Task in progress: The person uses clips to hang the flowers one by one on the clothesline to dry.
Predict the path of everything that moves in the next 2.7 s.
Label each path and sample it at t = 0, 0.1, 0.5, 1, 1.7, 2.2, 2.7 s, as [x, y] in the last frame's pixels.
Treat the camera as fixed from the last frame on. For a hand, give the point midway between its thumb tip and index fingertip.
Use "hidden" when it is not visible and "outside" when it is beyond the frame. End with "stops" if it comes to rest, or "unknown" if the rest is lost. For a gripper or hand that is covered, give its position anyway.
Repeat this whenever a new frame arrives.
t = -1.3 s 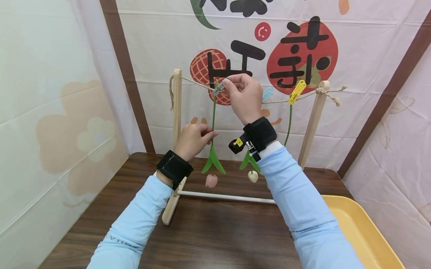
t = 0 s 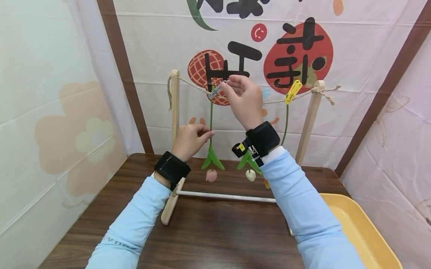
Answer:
left hand: [204, 133] [203, 133] [201, 134] [201, 138] [203, 147] [206, 155] [209, 165]
right hand: [216, 82] [217, 83] [221, 87] [229, 93] [234, 117] [237, 135] [241, 149]

